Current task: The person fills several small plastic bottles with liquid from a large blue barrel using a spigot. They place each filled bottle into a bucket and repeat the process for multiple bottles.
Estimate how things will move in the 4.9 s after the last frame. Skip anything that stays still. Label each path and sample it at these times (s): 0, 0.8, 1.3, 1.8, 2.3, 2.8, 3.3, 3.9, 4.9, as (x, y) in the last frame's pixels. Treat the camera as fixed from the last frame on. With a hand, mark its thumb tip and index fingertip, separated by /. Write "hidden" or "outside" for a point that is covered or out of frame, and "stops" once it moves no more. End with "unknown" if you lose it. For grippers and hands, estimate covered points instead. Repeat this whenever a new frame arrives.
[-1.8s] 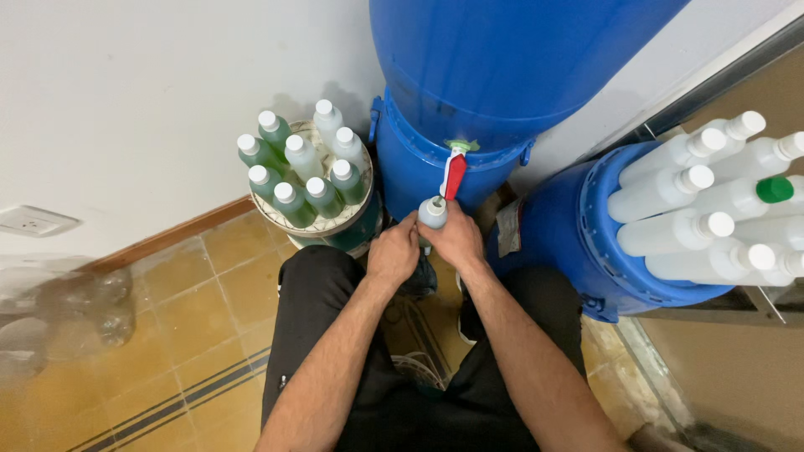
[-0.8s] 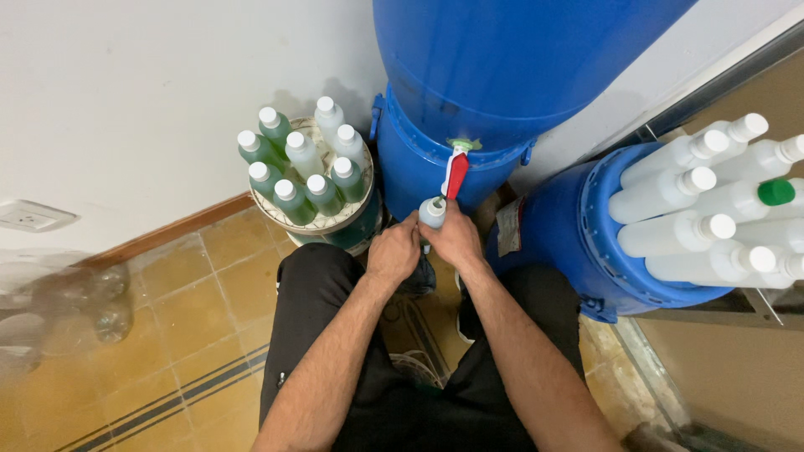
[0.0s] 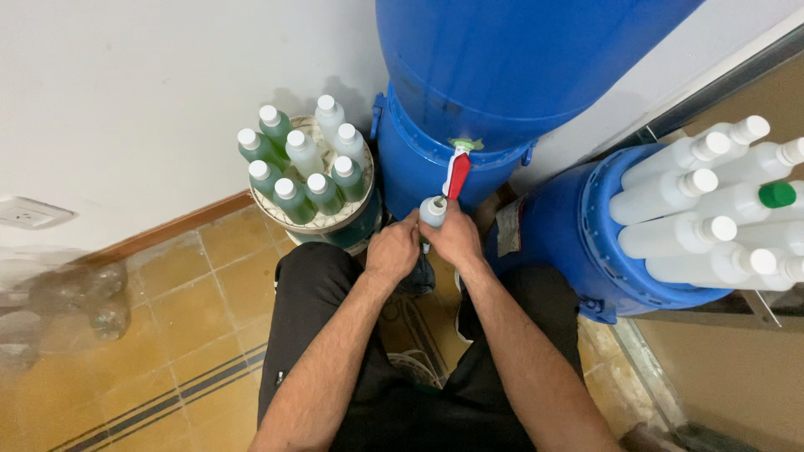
left hand: (415, 229)/(418, 212) (415, 228)/(419, 212) (415, 227)/(419, 212) (414, 228)/(418, 211) (416, 228)/(420, 213) (416, 227)/(419, 211) (416, 227)/(418, 211) (414, 226)/(417, 210) (421, 173)/(421, 156)

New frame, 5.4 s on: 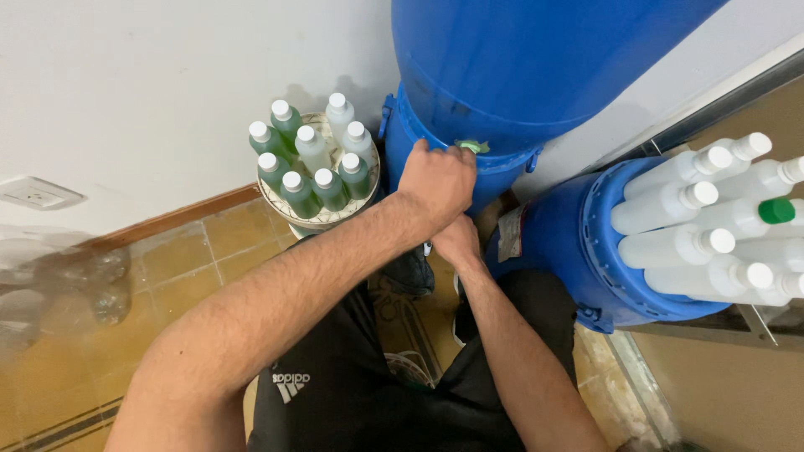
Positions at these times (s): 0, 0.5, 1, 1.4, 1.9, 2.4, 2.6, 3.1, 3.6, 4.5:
small translucent plastic bottle: hidden hidden hidden (434, 214) (420, 223) (421, 220) (422, 219) (424, 217) (427, 214) (417, 227)
white bottle cap: hidden hidden hidden hidden (408, 211) (418, 211) (417, 202) (426, 208) (425, 201) (403, 211)
left hand: (458, 180)/(462, 158) (451, 179)/(462, 159) (451, 179)/(466, 158) (460, 168)/(471, 161) (421, 213)/(420, 192) (437, 220)/(430, 193) (437, 215)/(439, 195) (437, 216)/(442, 193) (416, 204)/(422, 179) (414, 201)/(415, 174)
right hand: (420, 221)/(436, 207) (420, 221)/(434, 209) (422, 220)/(434, 210) (418, 217)/(444, 202) (409, 232)/(418, 210) (416, 229)/(421, 204) (418, 229)/(419, 207) (414, 227)/(418, 212) (409, 222)/(423, 199) (402, 243)/(413, 212)

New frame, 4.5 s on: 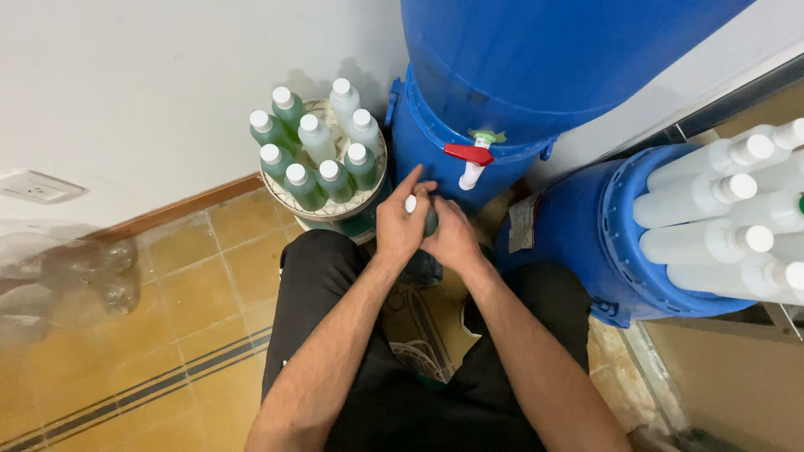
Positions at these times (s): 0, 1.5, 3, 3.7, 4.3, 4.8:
small translucent plastic bottle: (426, 220) (301, 50) hidden (316, 102) stops
small translucent plastic bottle: (345, 103) (345, 103) (342, 111) (405, 239) (428, 285) (431, 261)
white bottle cap: (411, 203) (285, 20) hidden (307, 84) stops
white bottle cap: (342, 87) (342, 87) (343, 97) (389, 223) (420, 257) (421, 241)
left hand: (422, 194)/(424, 165) (306, 24)/(278, 21) (348, 112)/(346, 91) (414, 224)/(395, 203) (449, 241)/(452, 240) (448, 227)/(427, 199)
right hand: (410, 237)/(422, 204) (402, 228)/(408, 214) (404, 226)/(409, 213) (395, 264)/(416, 192) (402, 293)/(412, 249) (399, 274)/(416, 238)

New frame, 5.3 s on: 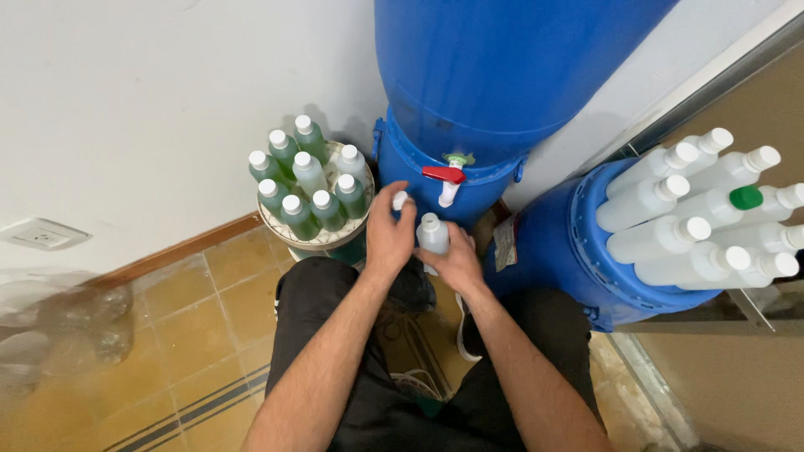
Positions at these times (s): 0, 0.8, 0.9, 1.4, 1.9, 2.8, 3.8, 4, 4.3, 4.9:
small translucent plastic bottle: (432, 241) (439, 225) (440, 226) (452, 225) (436, 223) stops
white bottle cap: (400, 201) (409, 172) (411, 178) hidden hidden hidden (410, 198) stops
red spigot handle: (443, 173) (445, 179) (446, 181) (453, 182) stops
left hand: (408, 198)/(405, 181) (455, 188)/(421, 182) (460, 189)/(423, 190) (463, 189)/(436, 208) (423, 172)/(422, 209) (430, 186)/(438, 180) (426, 193)/(428, 187) (424, 190)/(425, 189) (425, 190)/(427, 190) (428, 195)/(427, 197)
right hand: (416, 252)/(437, 226) (417, 231)/(443, 214) (417, 232)/(442, 213) (424, 227)/(447, 212) (421, 227)/(446, 212) stops

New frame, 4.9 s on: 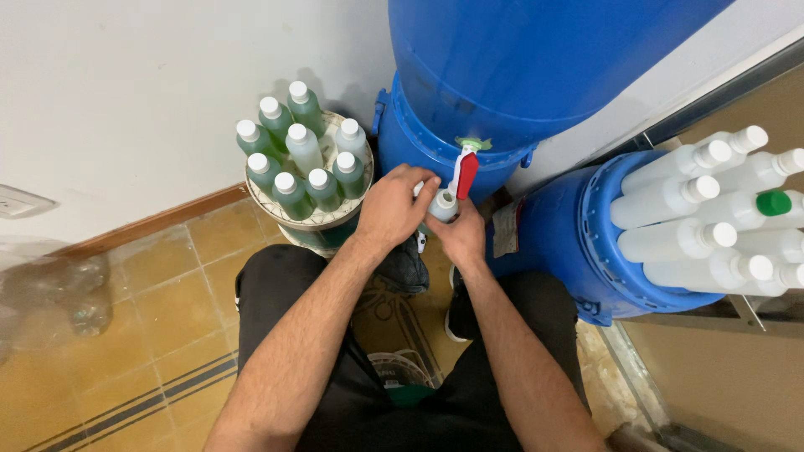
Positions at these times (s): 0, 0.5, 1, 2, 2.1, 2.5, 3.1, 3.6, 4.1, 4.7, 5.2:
left hand: (439, 180)/(436, 182) (438, 181)/(437, 182) (438, 182)/(437, 183) (436, 183)/(437, 185) (435, 182)/(437, 184) (450, 182)/(450, 182) (474, 198)/(451, 184) (468, 196)/(451, 184) (464, 196)/(448, 184) stops

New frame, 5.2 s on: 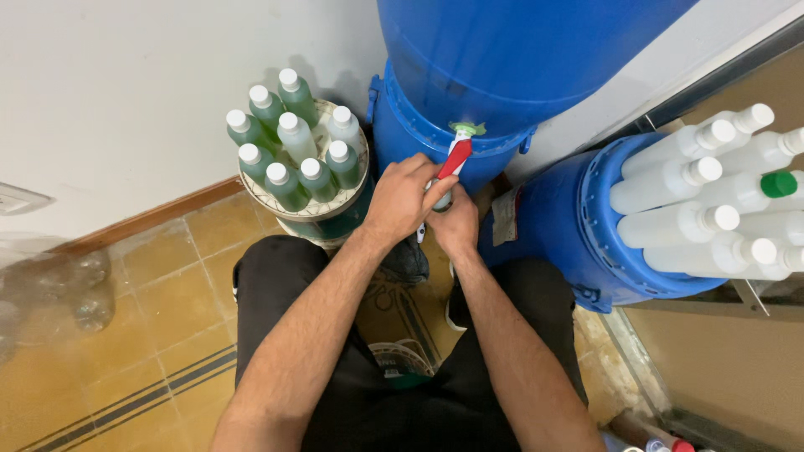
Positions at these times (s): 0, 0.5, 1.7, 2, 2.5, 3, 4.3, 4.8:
small translucent plastic bottle: (441, 201) (440, 200) (433, 202) (427, 205) (426, 211) (429, 208) (409, 229) (422, 205)
white bottle cap: hidden hidden hidden (411, 182) (426, 197) (428, 191) (403, 195) (416, 184)
left hand: (454, 182)/(443, 177) (452, 178)/(441, 180) (425, 135)/(443, 163) (421, 186)/(422, 154) (439, 211)/(440, 172) (431, 199)/(435, 162) (426, 196)/(437, 179) (430, 195)/(416, 182)
right hand: (416, 207)/(439, 186) (419, 205)/(438, 186) (408, 209)/(436, 186) (408, 216)/(427, 187) (413, 218)/(426, 187) (414, 216)/(429, 190) (387, 249)/(402, 218) (398, 221)/(421, 190)

